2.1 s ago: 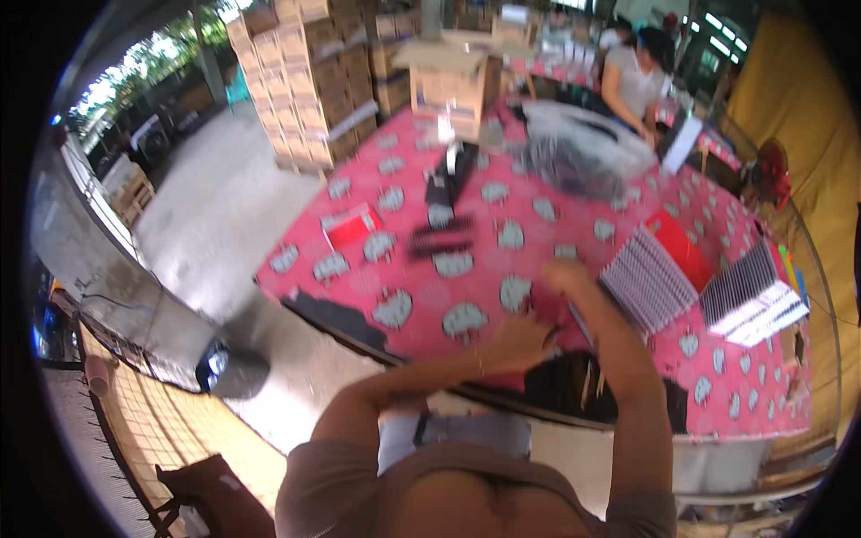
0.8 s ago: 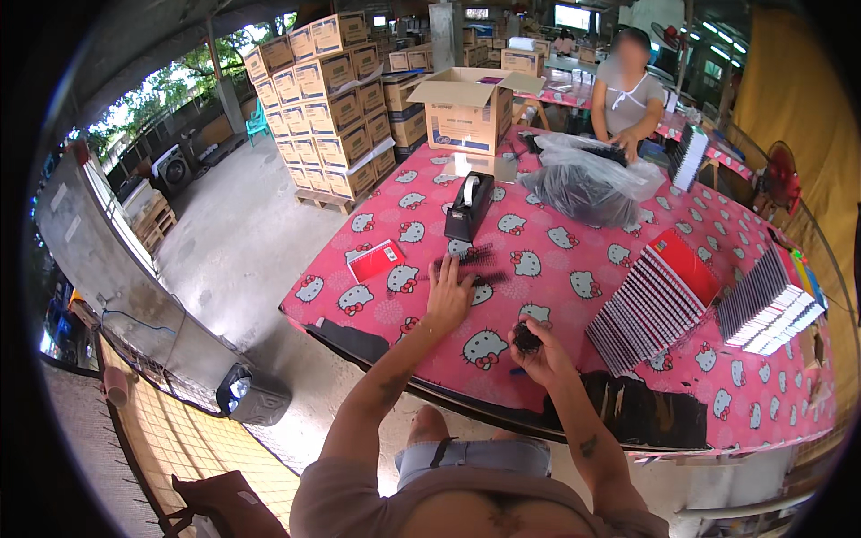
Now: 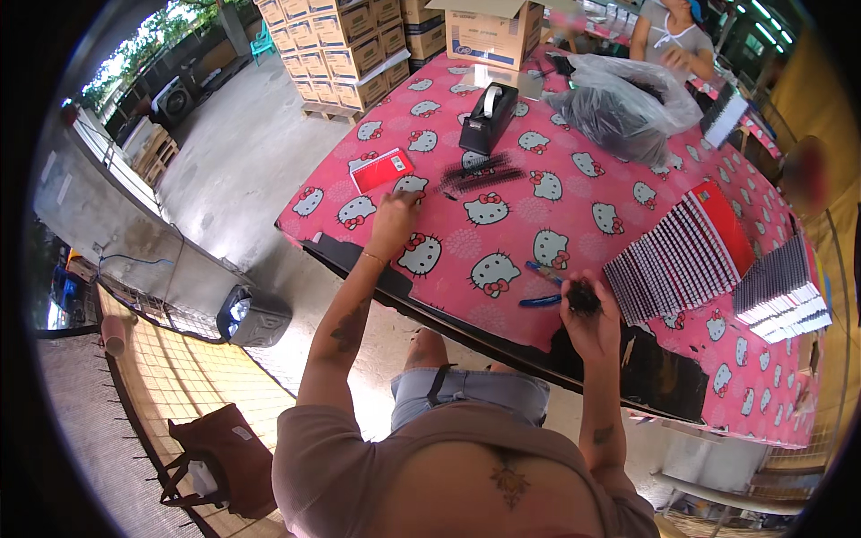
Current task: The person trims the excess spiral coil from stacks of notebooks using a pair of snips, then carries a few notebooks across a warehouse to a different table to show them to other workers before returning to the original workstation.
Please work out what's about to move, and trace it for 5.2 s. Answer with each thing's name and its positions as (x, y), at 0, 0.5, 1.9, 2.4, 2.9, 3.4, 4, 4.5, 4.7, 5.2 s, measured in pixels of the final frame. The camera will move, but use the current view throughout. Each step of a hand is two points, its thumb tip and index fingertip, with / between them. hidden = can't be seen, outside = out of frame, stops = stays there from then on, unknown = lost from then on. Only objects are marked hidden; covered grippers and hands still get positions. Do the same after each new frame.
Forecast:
blue-handled snips: (545, 286) (545, 286) (575, 282) (661, 235) (691, 217) (688, 229) (679, 230) (665, 232) (665, 244) (660, 251)
handful of black coil offcuts: (583, 296) (532, 217) hidden hidden hidden hidden hidden hidden hidden hidden
left hand: (412, 203)/(413, 193) (497, 197)/(494, 178) (565, 321)/(581, 289) (612, 242)/(622, 240) (645, 220)/(655, 224) (636, 227)/(646, 229) (637, 232)/(639, 221) (636, 245)/(636, 227) (630, 242)/(639, 237) (627, 245)/(635, 248)
right hand: (601, 286)/(588, 274) (551, 202)/(539, 199) (795, 140)/(777, 98) (676, 226)/(674, 197) (682, 218)/(676, 198) (680, 232)/(677, 200) stops

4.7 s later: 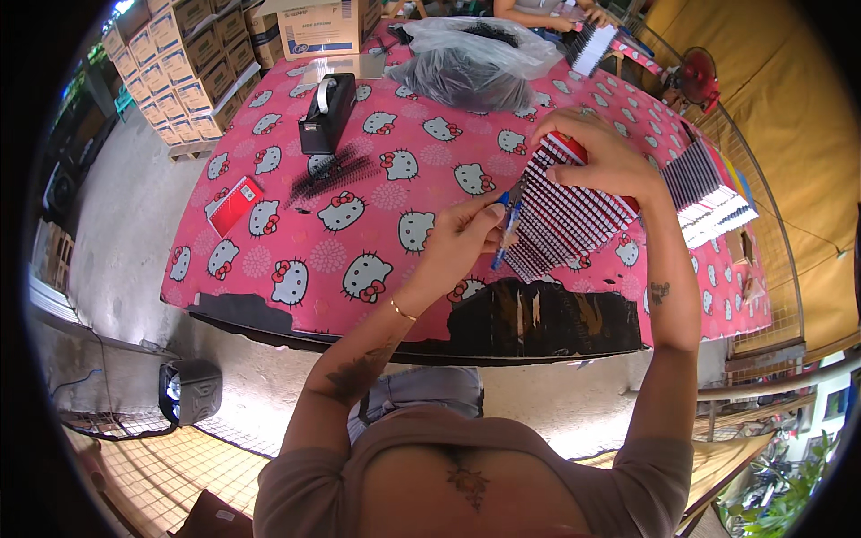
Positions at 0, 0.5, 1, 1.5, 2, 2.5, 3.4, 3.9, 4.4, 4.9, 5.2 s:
blue-handled snips: (509, 219) (510, 224) (509, 227) (502, 233) (500, 235) (498, 234) (490, 234) (483, 225) (482, 229) (476, 232) (474, 234)
left hand: (497, 204)/(510, 195) (496, 208)/(509, 206) (493, 210)/(504, 207) (491, 213)/(503, 219) (489, 219)/(501, 219) (486, 217)/(496, 221) (480, 217)/(489, 221) (483, 222)/(484, 221) (488, 234)/(477, 217) (481, 230)/(478, 224) (478, 228)/(476, 227)

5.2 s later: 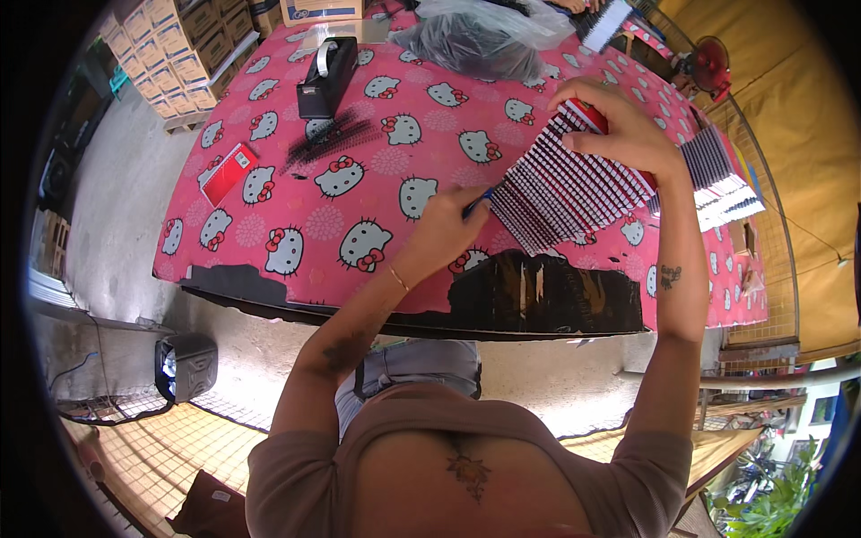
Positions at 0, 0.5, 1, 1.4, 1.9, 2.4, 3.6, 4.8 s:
blue-handled snips: (478, 203) (479, 209) (482, 223) (485, 222) (483, 225) (481, 225) (475, 225) (472, 227)
left hand: (483, 197)/(480, 195) (483, 211)/(476, 196) (477, 204)/(480, 213) (479, 203)/(484, 213) (477, 209)/(484, 216) (476, 207)/(484, 215) (475, 211)/(480, 220) (466, 206)/(473, 219)

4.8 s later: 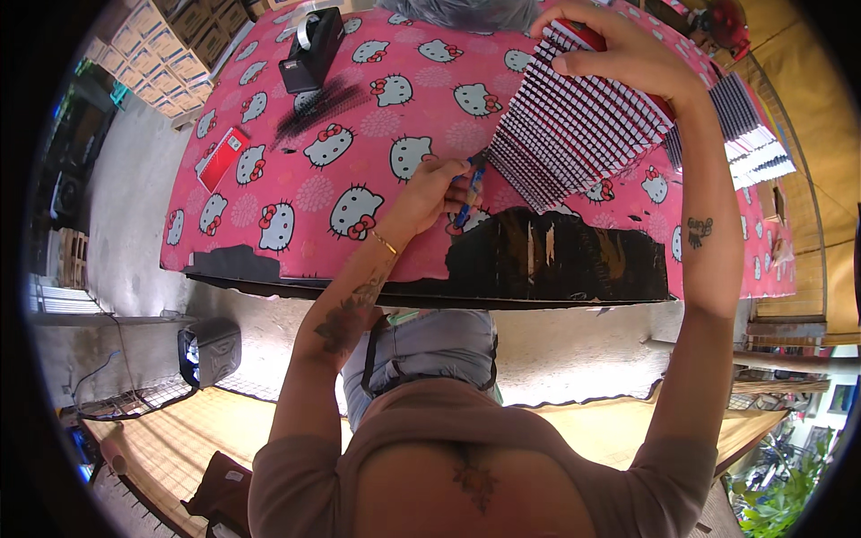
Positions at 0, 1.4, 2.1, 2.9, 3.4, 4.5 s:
left hand: (464, 162)/(474, 177) (467, 164)/(471, 177) (477, 177)/(478, 161) (468, 167)/(470, 177) stops

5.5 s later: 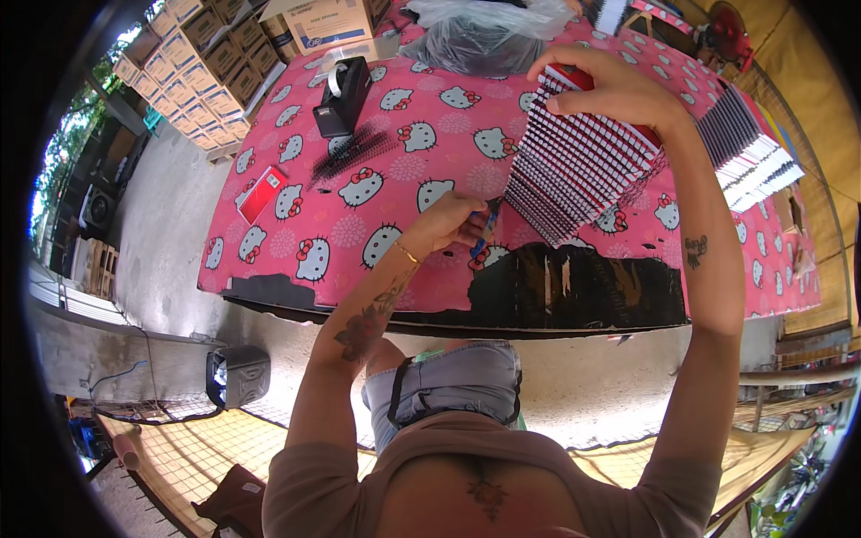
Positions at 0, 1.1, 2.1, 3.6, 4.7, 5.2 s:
blue-handled snips: (487, 226) (408, 185) (399, 197) (500, 166) (509, 163) (511, 163)
stack of red spiral notebooks: (581, 157) (581, 157) (537, 141) (548, 167) stops
left hand: (485, 203)/(487, 214) (454, 212)/(448, 189) (458, 166)/(477, 167) (478, 146)/(506, 143) (490, 144)/(514, 151) (490, 145)/(512, 152)
right hand: (555, 106)/(536, 78) (641, 142)/(625, 139) (542, 228)/(551, 192) (462, 80)/(465, 71) (469, 98)/(468, 90) (471, 91)/(471, 89)

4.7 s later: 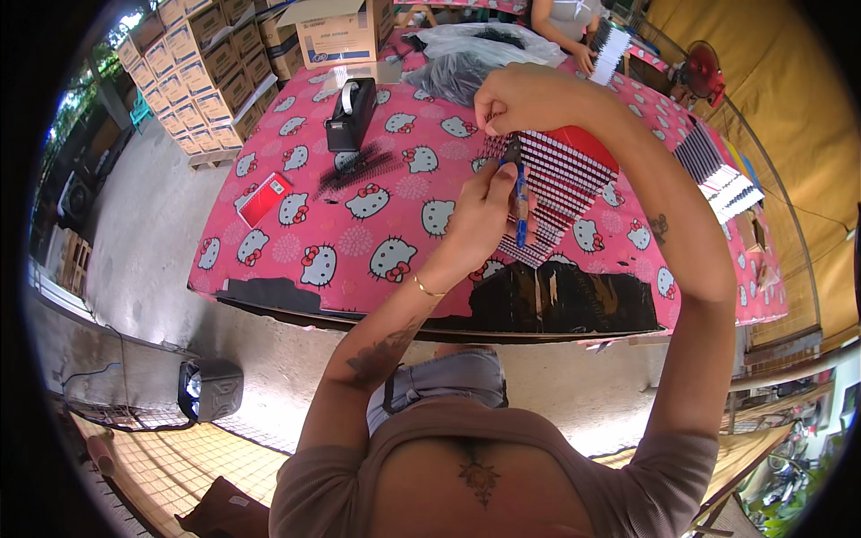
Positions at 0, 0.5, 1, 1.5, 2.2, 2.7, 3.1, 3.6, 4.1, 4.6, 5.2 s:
blue-handled snips: (518, 186) (519, 186) (514, 202) (512, 192) (507, 206) (506, 207) (505, 205) (507, 211) (503, 219) (504, 224) (497, 225)
left hand: (510, 168)/(524, 176) (510, 170)/(522, 177) (509, 183)/(519, 182) (507, 168)/(517, 179) (506, 183)/(516, 192) (508, 187)/(517, 195) (504, 186)/(511, 193) (501, 193)/(508, 200) (499, 200)/(507, 208) (503, 210)/(508, 219) (498, 204)/(507, 214)
right hand: (495, 130)/(491, 123) (496, 124)/(493, 122) (468, 106)/(475, 98) (489, 148)/(502, 130) (484, 144)/(494, 127) (483, 156)/(494, 138) (484, 163)/(491, 143) (485, 164)/(487, 147) (477, 166)/(481, 149) (488, 162)/(485, 156) (486, 182)/(488, 165)

